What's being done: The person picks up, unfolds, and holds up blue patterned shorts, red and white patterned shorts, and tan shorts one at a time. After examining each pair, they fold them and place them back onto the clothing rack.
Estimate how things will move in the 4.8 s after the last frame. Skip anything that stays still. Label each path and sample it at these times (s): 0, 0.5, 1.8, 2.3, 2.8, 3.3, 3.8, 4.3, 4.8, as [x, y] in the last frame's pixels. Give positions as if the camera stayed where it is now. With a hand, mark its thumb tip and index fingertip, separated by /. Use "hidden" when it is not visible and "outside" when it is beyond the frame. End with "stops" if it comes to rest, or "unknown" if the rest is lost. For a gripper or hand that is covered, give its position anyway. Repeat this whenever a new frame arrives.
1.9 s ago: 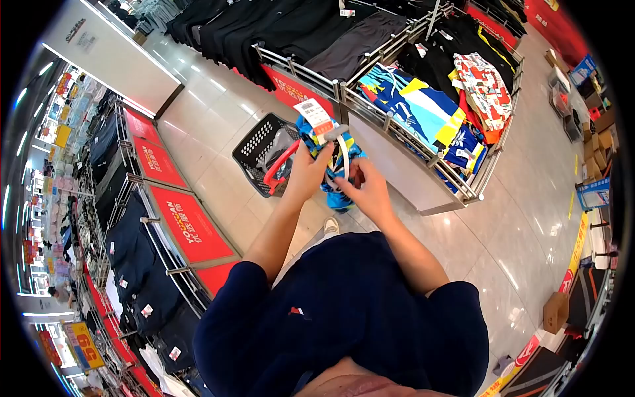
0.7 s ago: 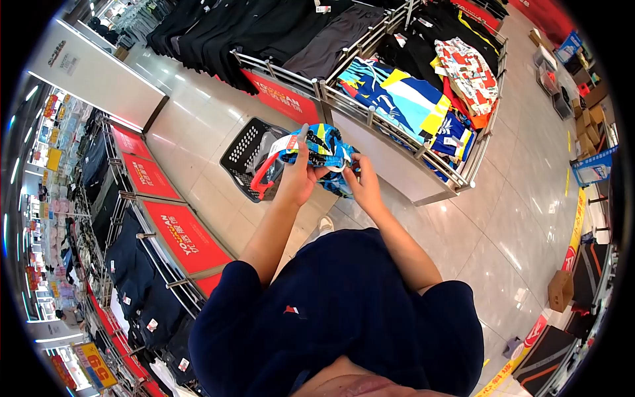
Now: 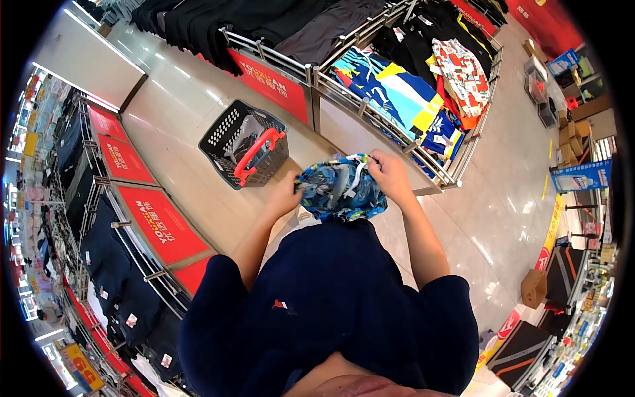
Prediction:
blue palm-print shorts: [340, 189] [345, 190] [327, 165] [339, 201] [327, 211] [327, 208] [330, 211] [325, 201] [327, 207]
left hand: [303, 188]/[298, 177] [336, 165]/[331, 163] [296, 147]/[284, 149] [277, 192]/[274, 184] [266, 206]/[266, 197] [268, 210]/[274, 193] [269, 206]/[274, 190] [241, 187]/[241, 179] [274, 201]/[277, 191]
right hand: [369, 161]/[371, 161] [365, 171]/[366, 173] [367, 173]/[370, 163] [396, 225]/[392, 216] [391, 240]/[394, 238] [390, 246]/[392, 241] [393, 238]/[391, 230] [417, 237]/[416, 227] [390, 246]/[387, 241]

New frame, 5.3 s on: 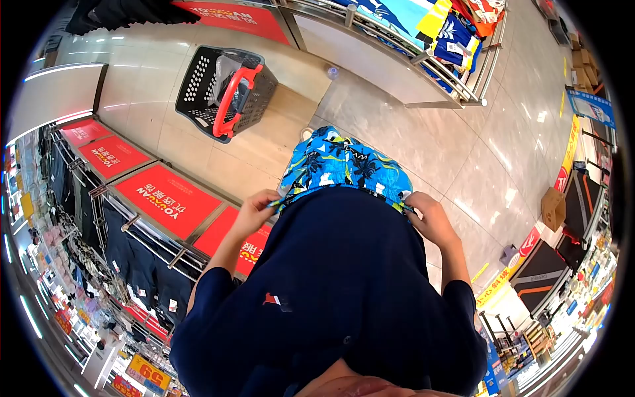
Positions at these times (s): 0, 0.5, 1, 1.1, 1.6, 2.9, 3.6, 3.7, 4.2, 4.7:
blue palm-print shorts: [343, 169] [343, 167] [351, 165] [348, 153] [361, 95] [341, 128] [344, 130] [349, 131] [356, 139] [360, 138]
left hand: [274, 209]/[281, 199] [281, 218]/[283, 201] [267, 182]/[270, 177] [263, 145]/[268, 139] [313, 111]/[310, 98] [322, 139]/[324, 122] [298, 129]/[302, 116] [309, 138]/[313, 123] [321, 143]/[332, 130] [315, 132]/[323, 118]
right hand: [410, 212]/[410, 205] [408, 222]/[406, 201] [427, 175]/[424, 172] [429, 144]/[425, 144] [398, 107]/[405, 105] [346, 115]/[369, 99] [394, 110]/[405, 115] [395, 119]/[406, 122] [389, 129]/[392, 104] [392, 129]/[397, 110]

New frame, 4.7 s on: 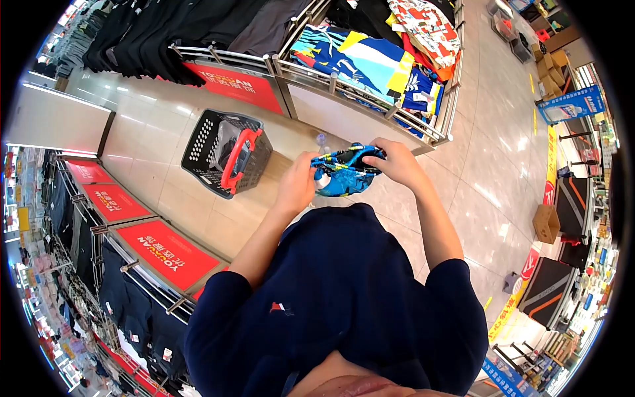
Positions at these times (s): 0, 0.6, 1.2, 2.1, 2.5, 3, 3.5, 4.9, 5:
blue palm-print shorts: [345, 172] [331, 155] [365, 163] [326, 161] [326, 169] [346, 152] [356, 145] [313, 91] [338, 80]
left hand: [311, 169]/[316, 157] [291, 144]/[296, 133] [350, 153]/[343, 135] [314, 185]/[314, 145] [317, 184]/[311, 152] [271, 138]/[262, 124] [291, 121]/[279, 102] [244, 33]/[240, 47] [266, 27]/[267, 36]
right hand: [369, 162]/[371, 149] [356, 146]/[355, 132] [377, 154]/[377, 134] [362, 158]/[357, 146] [364, 159]/[348, 156] [408, 142]/[412, 132] [419, 131]/[423, 131] [387, 117]/[386, 111] [412, 105]/[408, 101]

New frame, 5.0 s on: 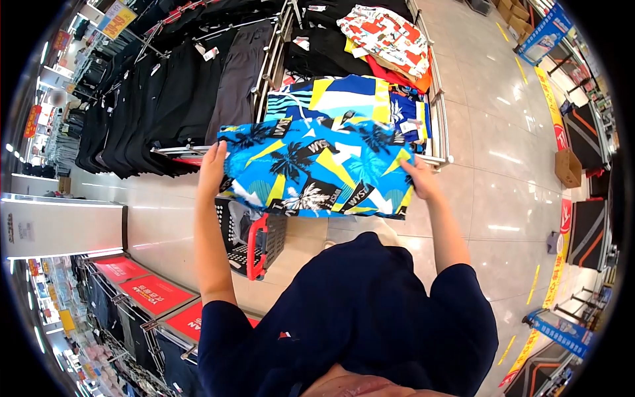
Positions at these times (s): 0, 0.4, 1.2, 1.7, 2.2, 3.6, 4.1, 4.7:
blue palm-print shorts: [316, 169] [356, 107] [360, 111] [366, 103] [359, 115] stops
red and white patterned shorts: [387, 38] [387, 38] [387, 38] [387, 38] [387, 38] [383, 42] [374, 25] [319, 185]
left hand: [222, 141]/[229, 146] [285, 91]/[283, 99] [305, 101]/[297, 106] [320, 101]/[314, 87] unknown
right hand: [400, 160]/[396, 155] [420, 102]/[415, 99] [421, 115]/[423, 107] [417, 110]/[420, 94] [386, 100]/[390, 86] [393, 59]/[395, 47] [393, 11]/[395, 12] [324, 232]/[322, 230]

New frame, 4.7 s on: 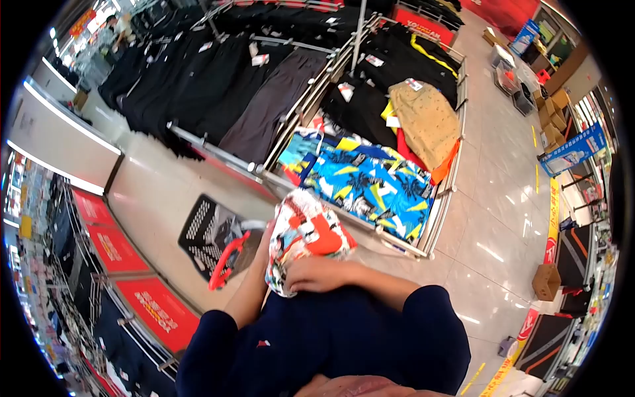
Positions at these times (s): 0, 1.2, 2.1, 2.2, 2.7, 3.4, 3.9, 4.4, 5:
red and white patterned shorts: [306, 236] [231, 315] [246, 312] [245, 312] [220, 322] [245, 314] [264, 314] [245, 333] [250, 334]
left hand: [269, 225]/[286, 214] [253, 330]/[255, 324] [191, 299]/[192, 286] [183, 298]/[188, 289] [179, 310]/[188, 297] [248, 323]/[242, 313] [229, 323]/[233, 321] [244, 323]/[246, 316] [236, 326]/[237, 320]
right hand: [294, 291]/[293, 288] [249, 334]/[238, 311] [300, 299]/[294, 288] [305, 303]/[299, 293] [263, 331]/[257, 309] [247, 306]/[237, 298] [292, 275]/[285, 262] [247, 319]/[249, 312] [305, 215]/[306, 228]

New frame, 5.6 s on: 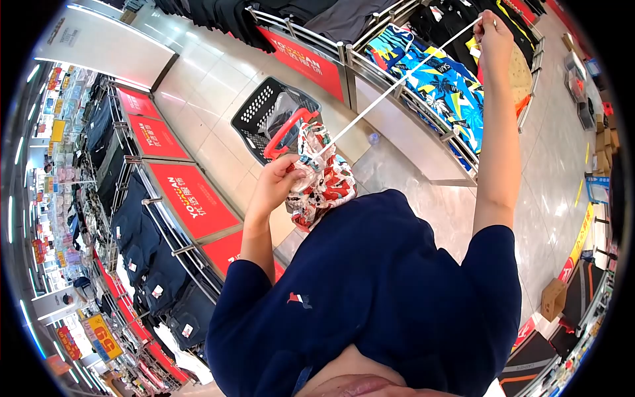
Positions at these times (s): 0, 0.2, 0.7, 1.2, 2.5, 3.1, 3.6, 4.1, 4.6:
red and white patterned shorts: [319, 181] [320, 178] [322, 165] [321, 164] [334, 159] [334, 155] [338, 177] [321, 175] [322, 171]
left hand: [303, 172]/[306, 161] [294, 168]/[297, 155] [298, 181]/[301, 161] [259, 171]/[260, 166] [237, 180]/[242, 165] [234, 180]/[239, 167] [280, 167]/[285, 143] [299, 146]/[302, 144] [290, 150]/[294, 159]
right hand: [487, 12]/[477, 17] [441, 24]/[438, 38] [335, 123]/[322, 128] [368, 113]/[364, 102] [433, 115]/[428, 105] [448, 125]/[445, 115] [408, 154]/[395, 143] [340, 190]/[338, 184] [344, 135]/[347, 123]

